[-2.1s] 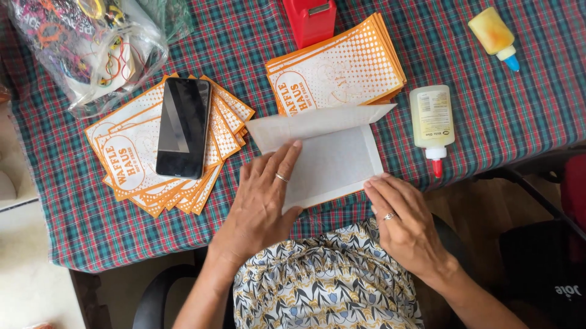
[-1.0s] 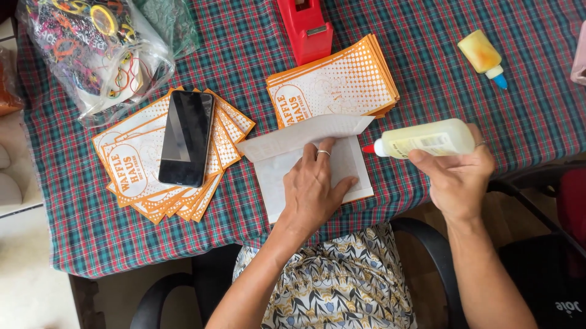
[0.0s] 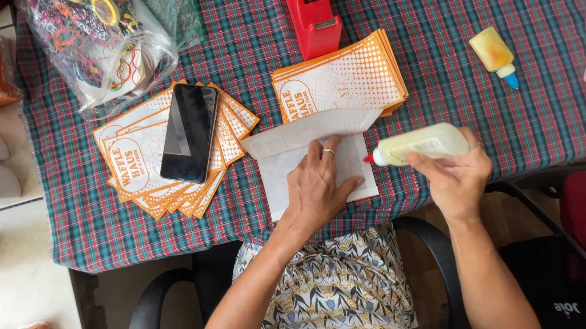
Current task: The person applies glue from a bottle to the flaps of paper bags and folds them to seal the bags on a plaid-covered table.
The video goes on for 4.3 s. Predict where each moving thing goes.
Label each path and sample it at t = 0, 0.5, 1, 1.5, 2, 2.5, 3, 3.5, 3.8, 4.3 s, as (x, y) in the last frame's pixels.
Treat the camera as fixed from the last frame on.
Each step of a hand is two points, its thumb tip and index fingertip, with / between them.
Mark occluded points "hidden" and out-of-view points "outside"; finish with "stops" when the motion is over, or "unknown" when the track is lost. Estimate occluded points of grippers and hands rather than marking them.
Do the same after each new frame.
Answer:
white glue bottle with red tip: (419, 147) (489, 187) (439, 162) (414, 149) (409, 129) (425, 171) (424, 185) (344, 207) (318, 211) (442, 131)
orange and white Waffle Haus paper bag: (314, 162) (314, 163) (315, 164) (313, 162) (313, 160) (310, 160) (310, 160) (308, 149) stops
left hand: (360, 178)/(338, 139) (360, 179)/(338, 141) (358, 177)/(335, 140) (358, 179)/(335, 140) (358, 178)/(335, 140) (357, 177)/(335, 139) (346, 169)/(335, 142) (332, 149)/(337, 152) (330, 146)/(338, 154) (352, 173)/(344, 168)
right hand: (410, 154)/(430, 134) (457, 195)/(481, 176) (414, 165)/(447, 152) (400, 157)/(426, 152) (396, 136)/(420, 128) (414, 182)/(434, 162) (409, 195)/(429, 181) (330, 218)/(340, 199) (309, 222)/(317, 201) (445, 126)/(457, 111)

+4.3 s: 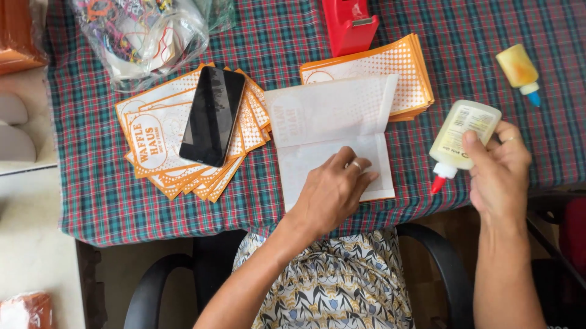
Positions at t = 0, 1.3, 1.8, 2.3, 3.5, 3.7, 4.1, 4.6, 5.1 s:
orange and white Waffle Haus paper bag: (331, 142) (338, 171) (336, 170) (337, 173) stops
left hand: (373, 170)/(364, 166) (315, 216)/(316, 206) (312, 215)/(316, 207) (303, 221)/(304, 206) (301, 220)/(305, 208) (301, 220)/(305, 209) (300, 222)/(305, 210) (299, 222)/(302, 210) (298, 225)/(299, 208)
right hand: (467, 135)/(480, 122) (389, 202)/(386, 192) (388, 197)/(386, 188) (390, 200)/(386, 190) (395, 196)/(390, 188) (398, 195)/(391, 187) (394, 197)/(389, 188) (400, 197)/(390, 185) (401, 199)/(391, 184)

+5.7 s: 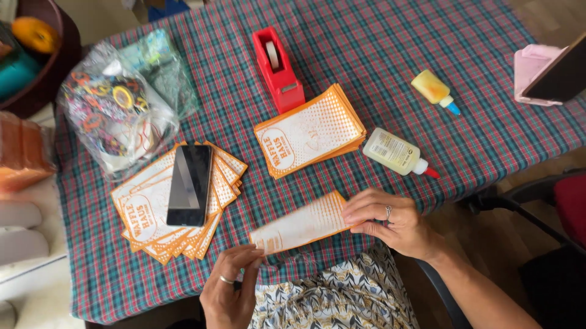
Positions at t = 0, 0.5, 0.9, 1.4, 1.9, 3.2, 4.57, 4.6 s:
orange and white Waffle Haus paper bag: (300, 225) (306, 250) (306, 250) (305, 249) (296, 209) (296, 213) (306, 199) (306, 201)
left hand: (260, 262)/(259, 255) (247, 259)/(243, 254) (249, 258)/(245, 254) (252, 252)/(250, 252) (260, 246)/(257, 242) (320, 209)/(319, 186) (318, 244)/(242, 199) (316, 242)/(241, 198)
right hand: (351, 233)/(347, 221) (350, 229)/(350, 212) (350, 228)/(349, 212) (353, 225)/(350, 210) (351, 227)/(347, 221) (334, 206)/(323, 181) (329, 244)/(341, 172) (329, 247)/(339, 174)

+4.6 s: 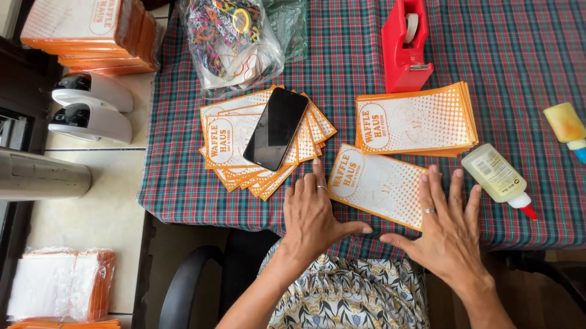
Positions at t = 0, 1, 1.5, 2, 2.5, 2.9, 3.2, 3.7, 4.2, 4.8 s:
black smartphone: (276, 129) (223, 100) (277, 122) (271, 124) stops
orange and white Waffle Haus paper bag: (380, 187) (270, 134) (250, 124) stops
orange and white Waffle Haus paper bag: (414, 118) (414, 118) (404, 138) (371, 190) (372, 191) (365, 190) stops
left hand: (374, 230)/(316, 160) (238, 127)/(186, 94) (309, 147)/(282, 113) (376, 204)/(376, 183) (376, 186)/(372, 183) (424, 237)/(425, 228) (383, 199)/(388, 200) (403, 199)/(409, 181) (401, 230)/(409, 181) (404, 235)/(410, 180)
right hand: (382, 240)/(425, 174) (317, 146)/(297, 130) (366, 181)/(403, 142) (441, 210)/(434, 188) (437, 206)/(416, 198) (424, 199)/(403, 177) (428, 209)/(414, 190) (414, 224)/(411, 222) (414, 218)/(416, 208) (431, 218)/(437, 203)

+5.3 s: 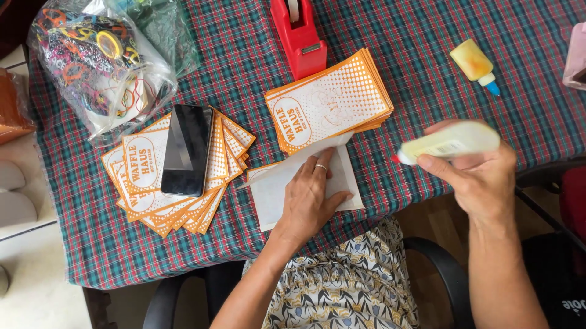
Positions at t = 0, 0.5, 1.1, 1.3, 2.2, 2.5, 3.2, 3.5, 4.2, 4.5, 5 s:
white glue bottle with red tip: (449, 143) (396, 162) (398, 172) (433, 177) (396, 164) (388, 143) (426, 186) (409, 188) (314, 214) (333, 203) (401, 146)
orange and white Waffle Haus paper bag: (304, 183) (301, 179) (299, 178) (298, 178) (300, 182) (301, 184) (300, 182) (299, 182) (296, 166) (292, 164) (302, 181)
left hand: (349, 194)/(330, 148) (347, 204)/(327, 149) (347, 207)/(325, 148) (350, 210)/(326, 146) (349, 216)/(326, 150) (349, 219)/(326, 149) (351, 207)/(328, 146) (351, 202)/(328, 145) (321, 168)/(333, 160) (324, 168)/(332, 167) (313, 244)/(322, 240)
right hand: (420, 159)/(438, 131) (379, 171)/(398, 155) (382, 184)/(399, 165) (413, 190)/(425, 166) (381, 176)/(401, 159) (374, 152)/(392, 135) (411, 199)/(426, 182) (397, 200)/(412, 186) (303, 225)/(307, 206) (330, 214)/(344, 184) (405, 144)/(423, 112)

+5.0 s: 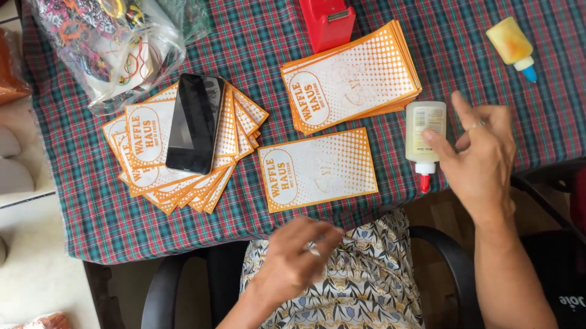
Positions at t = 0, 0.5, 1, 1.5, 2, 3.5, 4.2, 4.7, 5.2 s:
black smartphone: (195, 124) (195, 124) (195, 124) (195, 124) (195, 124) (160, 122) (190, 136) stops
orange and white Waffle Haus paper bag: (318, 169) (316, 169) (315, 168) (313, 168) (312, 170) (204, 138) (212, 138) stops
orange and white Waffle Haus paper bag: (349, 77) (349, 77) (349, 77) (349, 77) (349, 77) (349, 77) (321, 177) (326, 178) (320, 175)
left hand: (327, 235)/(337, 232) (280, 216)/(288, 204) (282, 215)/(287, 205) (303, 200)/(289, 206) (284, 174)/(276, 146) (175, 148)/(112, 132) (325, 191)/(320, 173) (322, 180)/(321, 172) (367, 253)/(358, 237)
right hand: (428, 135)/(452, 101) (370, 196)/(365, 188) (369, 188)/(365, 184) (374, 194)/(356, 135) (372, 193)/(355, 136) (264, 156)/(245, 139) (353, 215)/(352, 183) (409, 182)/(392, 177) (379, 184)/(343, 168)

